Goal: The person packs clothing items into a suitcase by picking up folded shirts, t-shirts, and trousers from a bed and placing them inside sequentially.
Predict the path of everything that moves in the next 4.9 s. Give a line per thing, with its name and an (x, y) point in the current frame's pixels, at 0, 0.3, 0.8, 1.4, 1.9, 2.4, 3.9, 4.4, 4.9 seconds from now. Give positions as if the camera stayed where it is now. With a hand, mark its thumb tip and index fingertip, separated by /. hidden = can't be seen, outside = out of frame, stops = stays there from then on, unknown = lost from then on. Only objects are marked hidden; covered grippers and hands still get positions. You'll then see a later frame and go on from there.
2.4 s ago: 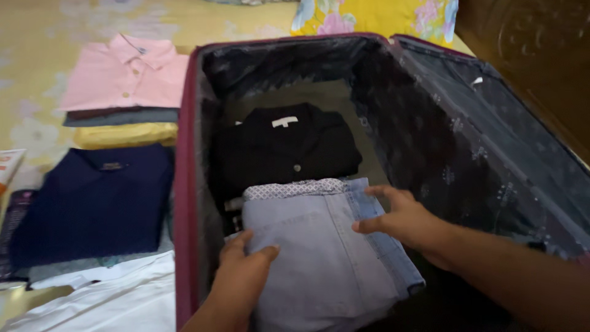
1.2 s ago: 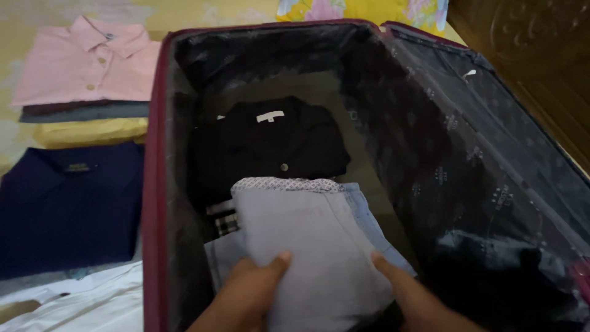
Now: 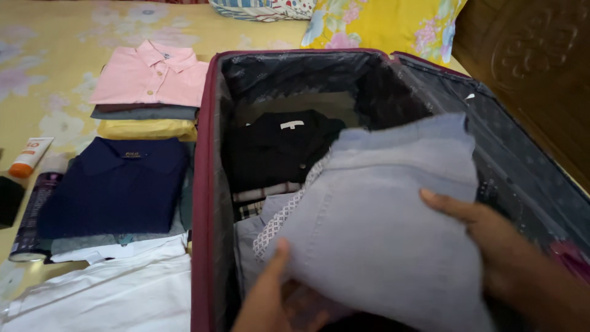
folded light blue jeans: (373, 226) (386, 216) (340, 227) (315, 243) (309, 246) (312, 239) (314, 255) stops
left hand: (282, 238)/(300, 253) (237, 202)/(301, 220) (272, 225)/(253, 229) (275, 263)/(229, 253) (271, 274)/(220, 253) (281, 253)/(233, 246) (287, 294)/(258, 276) (283, 298)/(269, 284) (290, 292)/(276, 274)
right hand: (426, 197)/(413, 210) (457, 181)/(434, 197) (391, 210)/(382, 205) (354, 222)/(362, 219) (345, 224)/(361, 226) (364, 218)/(376, 221) (372, 285)/(370, 281) (366, 294)/(367, 289) (366, 281)/(371, 284)

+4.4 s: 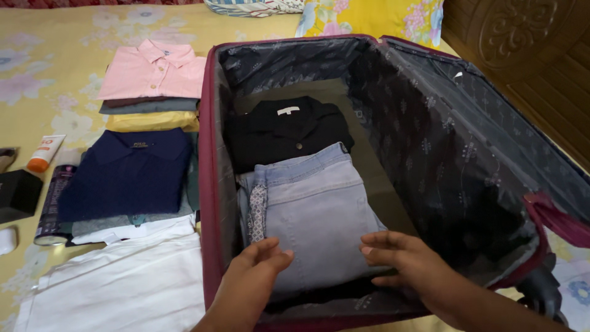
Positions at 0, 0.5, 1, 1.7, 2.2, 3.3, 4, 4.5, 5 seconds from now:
left hand: (289, 249)/(276, 243) (293, 236)/(281, 229) (183, 225)/(189, 216) (16, 311)/(35, 302) outside outside (81, 304)/(90, 299) (50, 303)/(61, 301) (64, 321)/(57, 317)
right hand: (362, 244)/(365, 245) (362, 233)/(368, 239) (304, 162)/(306, 165) (152, 221)/(171, 226) (143, 277)/(172, 279) (158, 268)/(185, 270) (175, 253)/(192, 258) (189, 252)/(203, 257) (173, 273)/(212, 275)

